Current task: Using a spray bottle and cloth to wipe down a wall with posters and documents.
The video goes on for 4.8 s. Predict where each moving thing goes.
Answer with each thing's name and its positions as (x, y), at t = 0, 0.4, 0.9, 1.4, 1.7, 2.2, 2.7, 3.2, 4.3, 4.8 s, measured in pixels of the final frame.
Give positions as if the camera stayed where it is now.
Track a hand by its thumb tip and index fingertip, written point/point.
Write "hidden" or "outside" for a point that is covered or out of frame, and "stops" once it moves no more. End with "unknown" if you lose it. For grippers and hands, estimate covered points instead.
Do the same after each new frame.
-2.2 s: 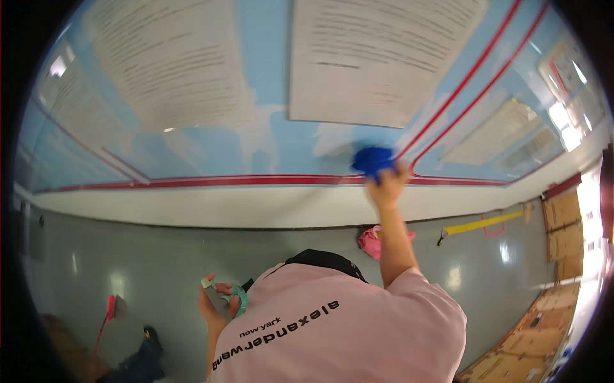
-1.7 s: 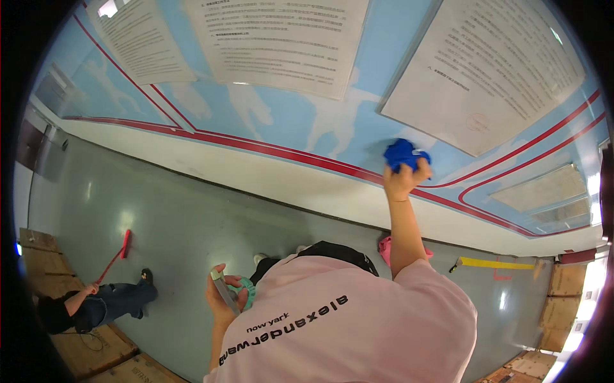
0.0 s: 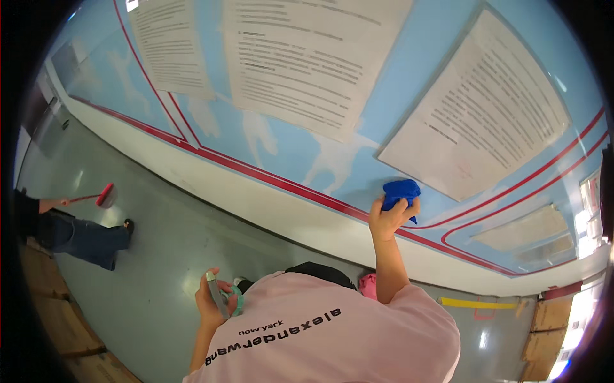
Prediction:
blue cleaning cloth: (400, 193) (324, 157) (251, 134) (196, 84) hidden outside hidden (261, 23) hidden hidden
teal spray bottle: (226, 298) (223, 302) (213, 299) (169, 282) (162, 272) (155, 271) (150, 267) (154, 268) (146, 269) (155, 254)
left hand: (232, 295)/(213, 269) (229, 300)/(209, 276) (218, 299)/(198, 277) (175, 282)/(157, 259) (171, 276)/(156, 249) (145, 263)/(155, 265) (149, 264)/(148, 249) (159, 272)/(150, 247) (136, 254)/(148, 260) (146, 246)/(157, 254)
right hand: (380, 197)/(395, 196) (309, 171)/(311, 159) (240, 146)/(235, 135) (201, 97)/(194, 96) unknown

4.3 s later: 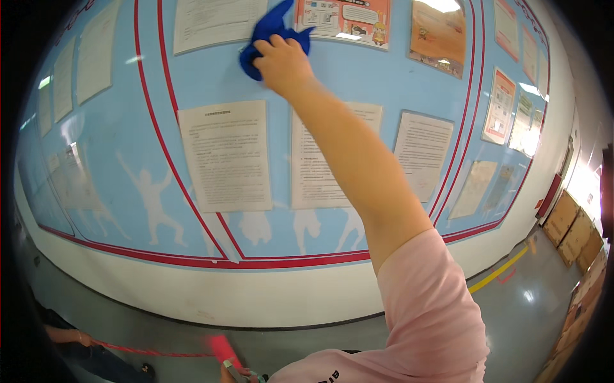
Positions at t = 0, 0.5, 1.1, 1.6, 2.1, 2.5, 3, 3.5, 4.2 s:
blue cleaning cloth: (273, 40) (422, 71) (471, 135) (472, 118) (426, 107) (425, 100) stops
teal spray bottle: (240, 374) (246, 355) (260, 343) (269, 327) (283, 315) (285, 293) (288, 301) (294, 301) (293, 303)
left hand: (224, 364)/(236, 367) (236, 349)/(245, 357) (245, 332)/(256, 344) (259, 318)/(271, 333) (271, 306)/(280, 318) (300, 301)/(292, 296) (280, 293)/(292, 309) (287, 296)/(296, 309) (281, 294)/(294, 308)
right hand: (266, 69)/(259, 65) (420, 89)/(417, 80) (460, 129)/(465, 132) (463, 92)/(463, 88) (406, 83)/(421, 80) (405, 74)/(418, 75) (406, 74)/(417, 75) (409, 73)/(416, 71) (409, 67)/(415, 69)

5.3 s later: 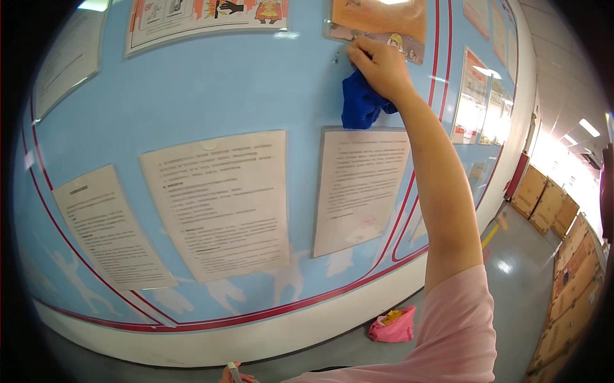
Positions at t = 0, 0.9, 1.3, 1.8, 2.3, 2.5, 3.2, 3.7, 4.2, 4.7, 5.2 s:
blue cleaning cloth: (365, 101) (370, 98) (356, 95) (362, 93) (340, 308) (310, 287) (355, 96) (357, 98) (357, 102) (352, 102) (350, 103)
teal spray bottle: (238, 374) (241, 372) (244, 376) outside outside outside outside (241, 379) (242, 379) stops
left hand: (224, 372)/(240, 381) (239, 366)/(241, 372) (239, 369)/(242, 374) outside/(231, 367) outside/(224, 375) outside/(226, 377) outside (225, 369)/(245, 381) (234, 372)/(245, 381) (249, 381)/(244, 382) (246, 378)/(244, 381)
right hand: (339, 51)/(351, 54) (345, 55)/(351, 55) (334, 53)/(346, 53) (349, 46)/(347, 53) (306, 305)/(304, 295) (277, 306)/(278, 298) (331, 59)/(350, 61) stops

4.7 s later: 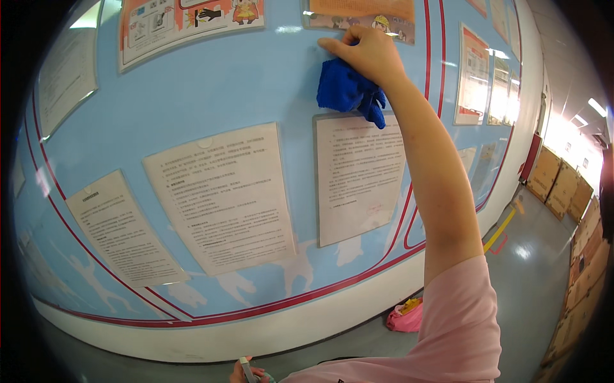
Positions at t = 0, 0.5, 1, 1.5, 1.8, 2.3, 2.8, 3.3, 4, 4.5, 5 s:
teal spray bottle: (251, 372) (255, 374) (257, 372) (263, 369) (270, 369) (265, 369) (262, 370) (262, 370) (259, 376) stops
left hand: (259, 371)/(255, 372) (257, 369)/(255, 372) (263, 369)/(257, 370) (266, 364)/(263, 364) (265, 356)/(268, 359) (267, 364)/(265, 366) (269, 366)/(263, 366) (264, 365)/(263, 366) (259, 369)/(258, 371) (258, 363)/(259, 368) (255, 364)/(257, 368)
right hand: (321, 48)/(345, 49) (322, 48)/(345, 48) (324, 43)/(345, 48) (315, 48)/(339, 54) (317, 45)/(339, 48) (309, 45)/(342, 52) (314, 40)/(344, 48) (311, 53)/(344, 55) (317, 46)/(348, 51) (317, 47)/(346, 52) (313, 49)/(346, 49)

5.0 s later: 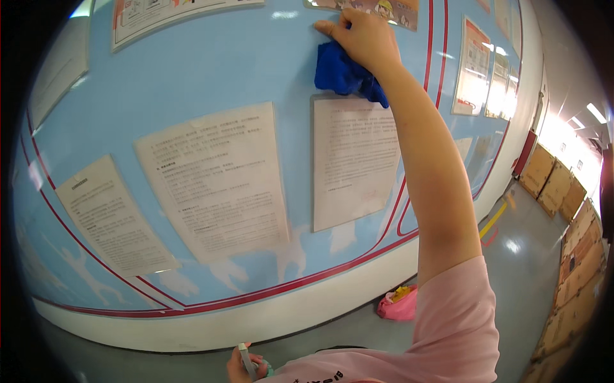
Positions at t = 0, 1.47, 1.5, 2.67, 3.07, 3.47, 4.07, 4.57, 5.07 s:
blue cleaning cloth: (345, 72) (322, 45) (313, 34) (421, 112) (419, 139) (391, 74) (291, 43) (383, 55) (94, 104)
teal spray bottle: (254, 365) (245, 371) (248, 369) (209, 280) (266, 96) (186, 111) (274, 365) outside outside
left hand: (248, 353)/(251, 357) (253, 363)/(232, 346) (251, 363)/(231, 346) (214, 261)/(211, 223) (314, 59)/(286, 51) (235, 55)/(215, 53) (285, 361)/(275, 321) outside outside
right hand: (310, 32)/(343, 33) outside outside (402, 111)/(398, 89) (404, 154)/(396, 132) (371, 85)/(365, 61) (277, 71)/(265, 33) (349, 66)/(363, 42) (102, 140)/(85, 128)

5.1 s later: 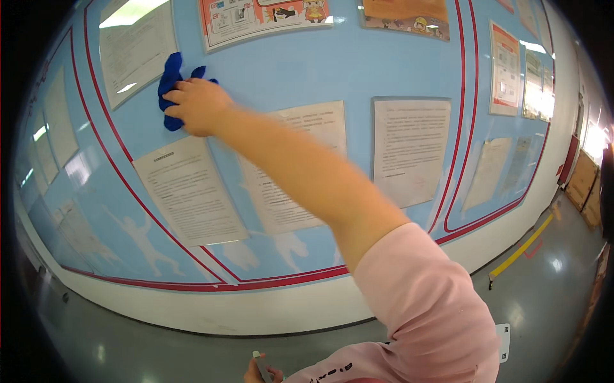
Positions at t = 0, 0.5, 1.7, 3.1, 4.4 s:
blue cleaning cloth: (178, 91) (443, 64) (364, 224) (472, 61) (126, 108)
teal spray bottle: (265, 370) (273, 360) (272, 356) (291, 333) outside
left hand: (269, 365)/(265, 361) (277, 359)/(272, 355) (281, 360)/(270, 341) (282, 335)/(289, 344) outside
right hand: (186, 121)/(169, 110) (439, 85)/(427, 62) (352, 241)/(346, 222) (453, 57)/(464, 43) (129, 132)/(116, 126)

